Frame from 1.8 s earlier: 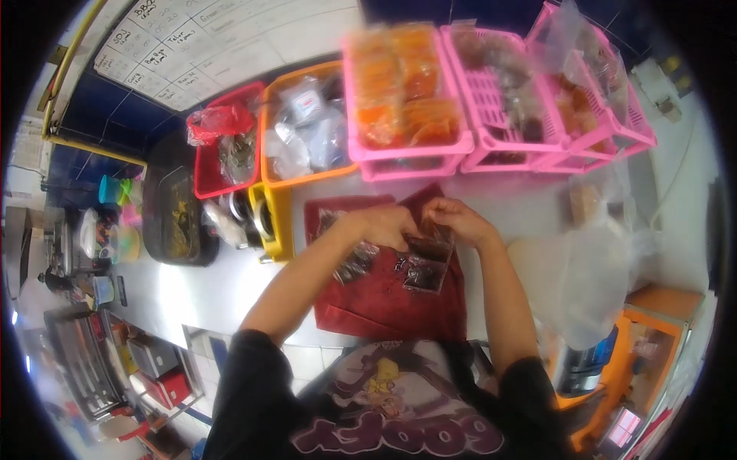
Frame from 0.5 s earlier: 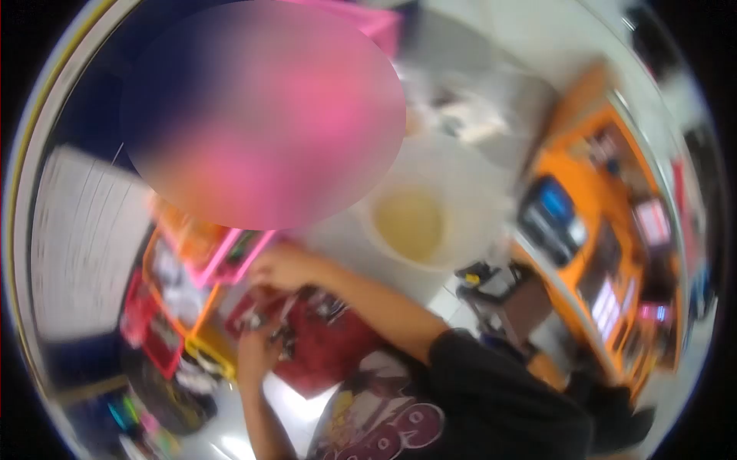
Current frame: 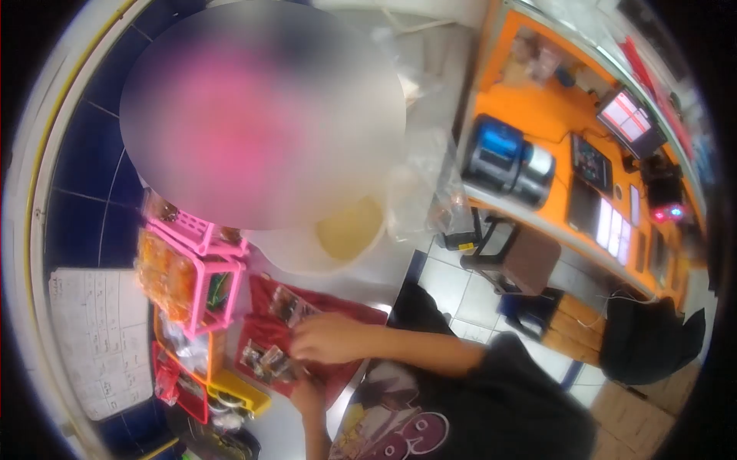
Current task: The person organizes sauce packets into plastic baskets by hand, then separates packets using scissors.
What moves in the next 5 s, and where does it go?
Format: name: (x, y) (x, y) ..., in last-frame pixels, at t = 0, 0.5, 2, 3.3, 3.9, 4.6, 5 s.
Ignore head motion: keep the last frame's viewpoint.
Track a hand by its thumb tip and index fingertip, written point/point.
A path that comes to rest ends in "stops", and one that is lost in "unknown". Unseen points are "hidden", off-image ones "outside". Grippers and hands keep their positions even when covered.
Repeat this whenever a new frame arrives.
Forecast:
metal scissors: (298, 370) (303, 382) (303, 373) (301, 404) (293, 410) (294, 413) (293, 416)
strip of dark sauce packets: (289, 307) (289, 307) (290, 321) (279, 383) (268, 393) (268, 399) (265, 402)
left hand: (314, 379)/(305, 374) (315, 388)/(302, 389) (317, 384)/(306, 384) (309, 418)/(304, 402) (297, 422)/(292, 404) (298, 427)/(293, 409) (297, 430)/(291, 411)
right hand: (304, 357)/(304, 354) (480, 247)/(481, 246) (301, 315)/(308, 303) (293, 374)/(271, 353) (291, 384)/(268, 373) (292, 390)/(267, 377) (288, 394)/(262, 379)

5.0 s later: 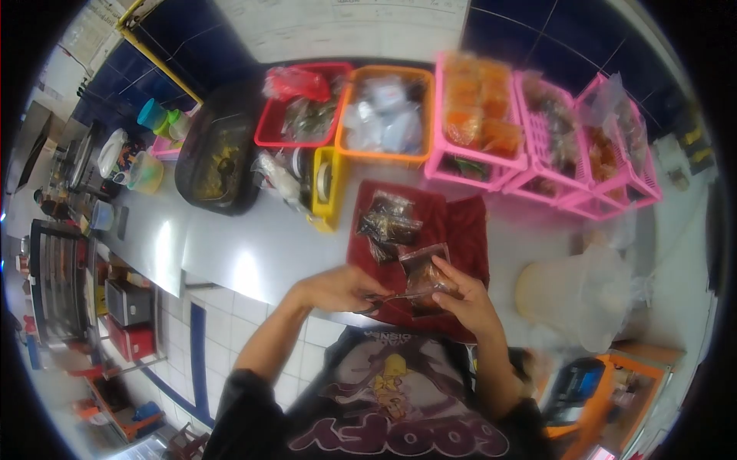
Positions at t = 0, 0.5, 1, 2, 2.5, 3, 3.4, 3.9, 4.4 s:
metal scissors: (385, 298) (386, 298) (387, 299) (387, 300) (389, 300) (396, 302) (400, 306) (403, 307) (408, 303)
strip of dark sauce packets: (427, 277) (429, 276) (428, 278) (427, 278) (427, 277) (423, 282) (423, 287) (423, 292) (423, 306)
left hand: (366, 306)/(389, 293) (369, 307)/(389, 292) (374, 308)/(395, 295) (376, 309)/(394, 296) (375, 309)/(394, 297) (383, 309)/(400, 299) (391, 314)/(406, 307) (394, 318)/(408, 312) (398, 315)/(403, 314)
right hand: (436, 298)/(435, 258) (437, 297)/(437, 256) (436, 300)/(436, 259) (428, 303)/(435, 257) (428, 304)/(436, 256) (425, 309)/(432, 260) (424, 315)/(427, 263) (421, 319)/(418, 268) (414, 322)/(411, 270)

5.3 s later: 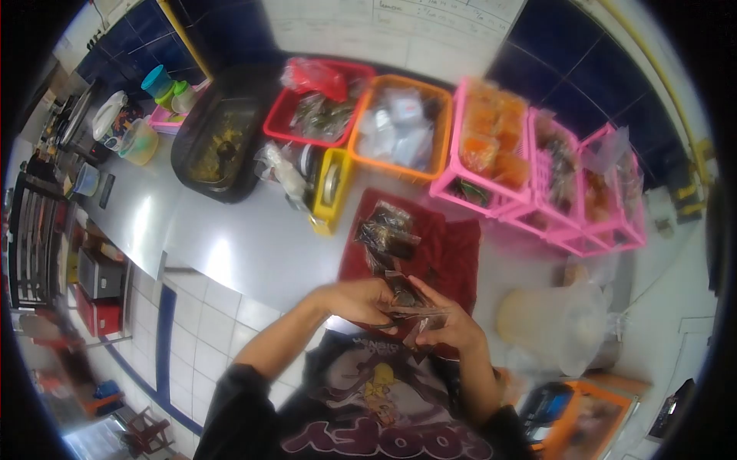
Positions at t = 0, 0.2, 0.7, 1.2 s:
metal scissors: (404, 313) (405, 312) (416, 318) (377, 296)
strip of dark sauce packets: (423, 321) (420, 324) (417, 325) (429, 295)
left hand: (391, 329)/(391, 327) (395, 328)/(398, 327) (401, 328)/(423, 314) (365, 309)/(364, 296)
right hand: (417, 343)/(412, 279) (414, 344)/(408, 281) (408, 338)/(405, 280) (431, 291)/(432, 283)

